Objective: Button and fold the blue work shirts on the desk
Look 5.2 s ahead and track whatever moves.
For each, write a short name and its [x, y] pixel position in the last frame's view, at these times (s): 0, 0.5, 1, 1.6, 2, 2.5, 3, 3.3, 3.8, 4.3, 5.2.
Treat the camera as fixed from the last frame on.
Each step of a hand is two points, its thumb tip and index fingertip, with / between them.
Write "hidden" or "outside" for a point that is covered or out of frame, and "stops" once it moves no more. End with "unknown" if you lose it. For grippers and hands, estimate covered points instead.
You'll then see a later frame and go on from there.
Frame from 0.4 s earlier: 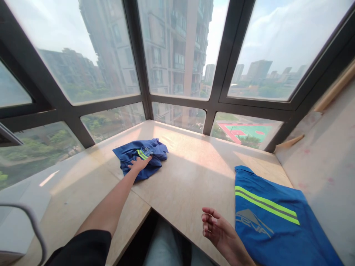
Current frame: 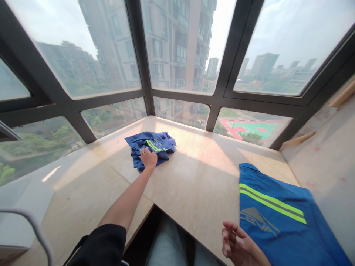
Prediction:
bright blue work shirt with reflective stripes: [283, 220] [283, 220] [275, 212] [227, 199] [226, 200] [224, 202] [237, 154] [233, 180] [233, 193] stops
left hand: [153, 152]/[149, 147] [286, 234]/[287, 211] outside [193, 208]/[194, 205] [210, 243]/[206, 229] [224, 237]/[221, 236] [229, 187]/[232, 188] [206, 199]/[215, 198] [221, 225]/[221, 229] [227, 230]/[229, 240] [228, 234]/[224, 240]
right hand: [238, 238]/[226, 224] [307, 259]/[291, 243] outside [295, 262]/[291, 243] [259, 215]/[258, 195] [232, 172]/[231, 165] [253, 145]/[248, 143] [226, 252]/[222, 246] [223, 244]/[221, 221] [232, 240]/[227, 231] [230, 235]/[226, 233]

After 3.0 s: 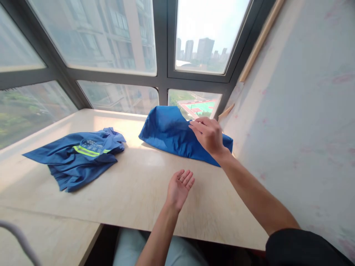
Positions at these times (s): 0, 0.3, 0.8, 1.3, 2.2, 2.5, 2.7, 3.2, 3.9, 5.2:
bright blue work shirt with reflective stripes: [180, 138] [184, 163] [183, 176] [183, 177] [184, 176] stops
left hand: [180, 171]/[183, 170] [159, 194]/[169, 187] [174, 212]/[176, 215] [177, 217]/[182, 222] [180, 218]/[180, 223] [179, 218]/[179, 220] [180, 219]/[180, 224] [177, 218]/[178, 225] [165, 233]/[162, 263] [185, 192]/[188, 193]
right hand: [191, 126]/[188, 125] [183, 231]/[179, 229] [178, 228]/[175, 207] [184, 222]/[179, 216] [183, 217]/[180, 217] [183, 219]/[179, 218] [184, 216]/[181, 214] [188, 212]/[188, 208] [218, 202]/[220, 199] [191, 191]/[187, 193]

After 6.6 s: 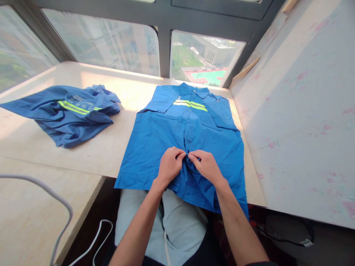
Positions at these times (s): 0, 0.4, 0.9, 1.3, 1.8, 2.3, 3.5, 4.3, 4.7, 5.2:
bright blue work shirt with reflective stripes: [187, 139] [187, 139] [187, 139] [187, 140] [178, 146] [178, 147] [178, 145] [179, 145] stops
left hand: [184, 153]/[186, 157] [182, 153]/[186, 156] [182, 154]/[186, 157] [171, 149]/[174, 152] [149, 158]/[151, 152] [171, 153]/[177, 149] [180, 154]/[176, 145] [174, 151]/[177, 152] [176, 152]/[179, 150] [180, 155]/[181, 149]
right hand: [190, 156]/[185, 158] [189, 157]/[186, 158] [188, 156]/[185, 158] [187, 154]/[185, 156] [209, 152]/[206, 151] [180, 152]/[176, 146] [182, 152]/[179, 152] [183, 155]/[183, 157] stops

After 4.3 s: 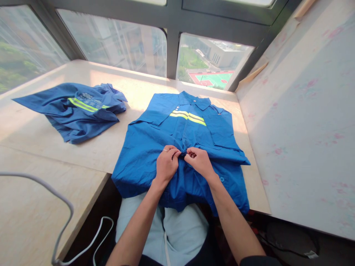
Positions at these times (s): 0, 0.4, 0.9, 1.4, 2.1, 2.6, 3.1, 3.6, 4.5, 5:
left hand: [178, 152]/[181, 153] [181, 153]/[184, 151] [184, 156]/[186, 151] [180, 154]/[184, 154] [166, 147]/[168, 152] [181, 144]/[177, 136] [182, 140]/[184, 135] [180, 140]/[183, 133] [179, 137]/[180, 138] [181, 137]/[182, 139]
right hand: [187, 156]/[187, 158] [188, 157]/[190, 158] [187, 156]/[188, 157] [187, 155]/[181, 151] [204, 143]/[203, 142] [202, 145]/[199, 145] [185, 143]/[176, 144] [183, 141]/[183, 142] [185, 137]/[185, 139] [185, 138]/[184, 140]

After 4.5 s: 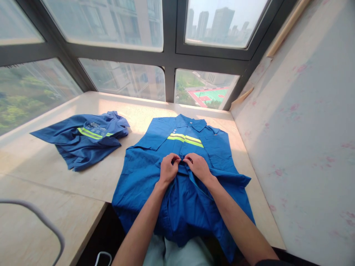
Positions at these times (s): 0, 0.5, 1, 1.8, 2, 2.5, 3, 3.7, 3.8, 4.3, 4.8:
left hand: [179, 160]/[180, 160] [180, 160]/[181, 162] [179, 159]/[182, 159] [180, 161]/[182, 160] [179, 161]/[182, 160] [171, 155]/[172, 154] [160, 159]/[162, 157] [180, 154]/[183, 149] [182, 155]/[185, 150] stops
right hand: [185, 159]/[184, 160] [185, 160]/[184, 162] [186, 160]/[183, 161] [185, 161]/[183, 161] [185, 160]/[183, 160] [196, 156]/[197, 158] [200, 154]/[203, 160] [203, 150]/[206, 160] [203, 150]/[206, 159] [184, 162]/[178, 157] [184, 158]/[178, 155]

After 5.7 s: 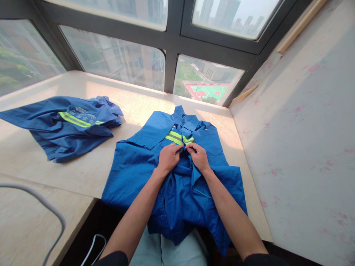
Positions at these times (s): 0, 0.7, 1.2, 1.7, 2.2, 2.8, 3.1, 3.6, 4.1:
left hand: [180, 151]/[183, 145] [179, 147]/[180, 147] [169, 145]/[169, 140] [168, 152]/[176, 150] [182, 150]/[173, 140] [175, 149]/[173, 154] [177, 148]/[174, 154] [179, 150]/[177, 156] [178, 148]/[179, 148]
right hand: [188, 148]/[185, 149] [192, 147]/[190, 147] [204, 143]/[204, 142] [203, 145]/[204, 142] [207, 147]/[206, 146] [207, 144]/[206, 142] [184, 155]/[176, 151] [186, 149]/[183, 147] [188, 148]/[187, 151]

